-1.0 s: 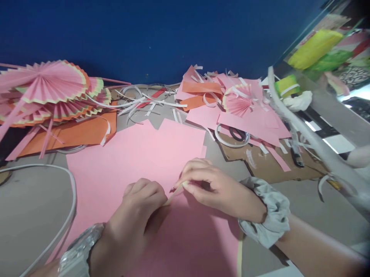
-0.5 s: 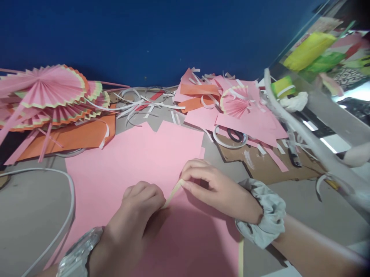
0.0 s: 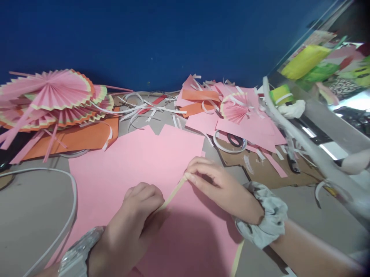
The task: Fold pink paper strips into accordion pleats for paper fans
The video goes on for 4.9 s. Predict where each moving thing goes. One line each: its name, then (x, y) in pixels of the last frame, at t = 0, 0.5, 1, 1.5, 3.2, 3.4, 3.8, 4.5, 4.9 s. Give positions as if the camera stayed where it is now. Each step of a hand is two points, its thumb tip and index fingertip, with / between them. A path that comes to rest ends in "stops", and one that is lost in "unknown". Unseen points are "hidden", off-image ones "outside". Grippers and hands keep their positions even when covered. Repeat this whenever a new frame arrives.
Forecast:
pink paper sheet with yellow edges: (194, 231) (191, 225) (193, 231) (196, 224) (189, 185) (191, 182) (187, 189) (186, 183) (186, 183)
narrow pink paper strip: hidden hidden hidden hidden hidden (195, 87) (173, 175) (162, 198) (163, 197)
left hand: (163, 207)/(157, 224) (160, 199)/(152, 218) (160, 203)/(167, 208) (159, 199)/(165, 202) (165, 221)/(172, 203) (167, 223)/(175, 197) (161, 222)/(172, 220) (160, 204)/(162, 216) (159, 200)/(161, 211)
right hand: (189, 174)/(187, 184) (194, 175)/(195, 179) (187, 190)/(179, 181) (203, 168)/(197, 174) unknown

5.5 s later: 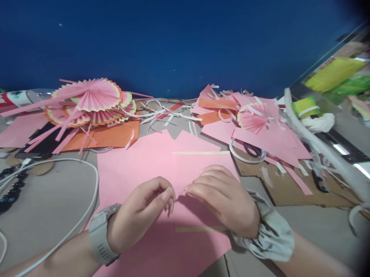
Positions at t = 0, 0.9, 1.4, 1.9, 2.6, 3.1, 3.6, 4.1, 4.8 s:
narrow pink paper strip: (183, 193) (182, 195) (181, 199) (183, 200) (184, 200) (184, 200) (184, 200) (182, 194) (182, 201)
left hand: (171, 188)/(174, 203) (177, 199)/(180, 209) (175, 199)/(179, 208) (178, 204)/(181, 213) (176, 205)/(184, 213) (175, 206)/(181, 213) (175, 205)/(182, 211) (175, 202)/(180, 210) (172, 206)/(183, 207)
right hand: (197, 194)/(188, 193) (190, 193)/(184, 186) (185, 195)/(185, 198) (184, 194)/(187, 199) (186, 193)/(187, 198) (186, 193)/(187, 198) (186, 192)/(187, 198) (190, 191)/(187, 190) (191, 201)/(191, 205)

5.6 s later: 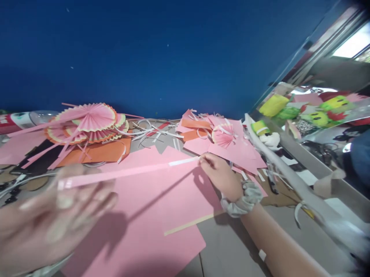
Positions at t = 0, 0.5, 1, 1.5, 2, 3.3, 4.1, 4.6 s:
pink paper sheet with yellow edges: (186, 192) (186, 192) (186, 192) (188, 199) (211, 229) (209, 231) stops
narrow pink paper strip: (158, 193) (152, 180) (183, 191) (230, 193) (215, 196) (198, 193) stops
white tape backing strip: (184, 161) (226, 132) hidden hidden hidden hidden hidden hidden
right hand: (201, 161)/(201, 167) (224, 144)/(225, 131) (198, 187)/(190, 190) (219, 185)/(223, 194) (195, 198)/(195, 206) (177, 197)/(187, 202) stops

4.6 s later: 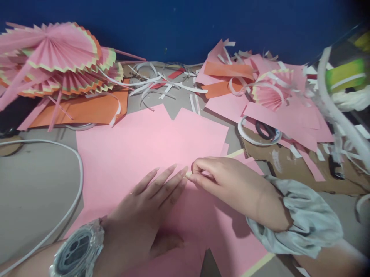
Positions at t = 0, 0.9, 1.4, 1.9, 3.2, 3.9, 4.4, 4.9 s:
left hand: (185, 234)/(187, 181) (180, 237)/(189, 186) (179, 234)/(190, 185) (181, 237)/(189, 186) (181, 240)/(191, 188) (182, 235)/(190, 184) unknown

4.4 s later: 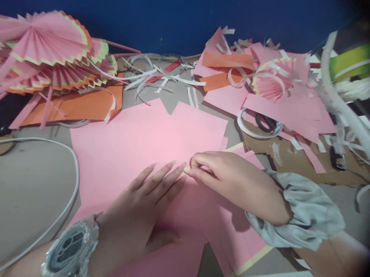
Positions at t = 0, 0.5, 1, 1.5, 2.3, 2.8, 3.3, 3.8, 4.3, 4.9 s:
pink paper sheet with yellow edges: (231, 209) (231, 210) (231, 211) (230, 216) (227, 221) (224, 226) (224, 225) (217, 222) (216, 212) (216, 212)
narrow pink paper strip: (221, 162) (222, 162) (221, 162) (220, 156) (243, 162) (227, 156) (209, 159) (207, 159) hidden hidden
plain pink paper sheet: (195, 134) (195, 134) (195, 134) (195, 134) (195, 134) (195, 134) (195, 134) (178, 138) stops
right hand: (193, 167)/(205, 177) (193, 167)/(206, 177) (193, 166)/(205, 179) (200, 165)/(203, 176) (204, 162)/(205, 167) (193, 170)/(197, 176) (201, 168)/(202, 175) (188, 171)/(196, 176) stops

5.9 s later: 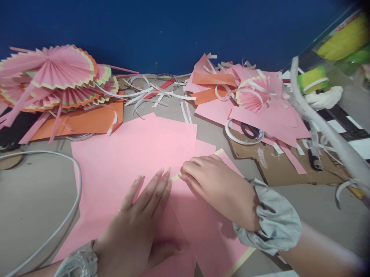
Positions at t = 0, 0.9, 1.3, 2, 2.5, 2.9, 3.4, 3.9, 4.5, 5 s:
pink paper sheet with yellow edges: (211, 214) (207, 217) (209, 220) (215, 220) (212, 219) (211, 220) (210, 223) (203, 224) (209, 218) (209, 218)
plain pink paper sheet: (174, 146) (174, 146) (174, 146) (174, 146) (174, 146) (174, 146) (174, 146) (163, 149) (166, 148) (166, 148)
left hand: (182, 241)/(172, 182) (183, 237)/(175, 182) (184, 236)/(174, 181) (181, 237)/(179, 183) (182, 234)/(183, 184) (180, 237)/(181, 185) (189, 247)/(185, 179) (183, 244)/(173, 185) unknown
right hand: (184, 174)/(188, 180) (190, 175)/(191, 180) (188, 174)/(192, 179) (189, 174)/(199, 181) (189, 173)/(197, 180) (189, 173)/(198, 180) (190, 172)/(195, 178) (190, 172)/(197, 178) (190, 169)/(203, 176) (193, 170)/(199, 177)

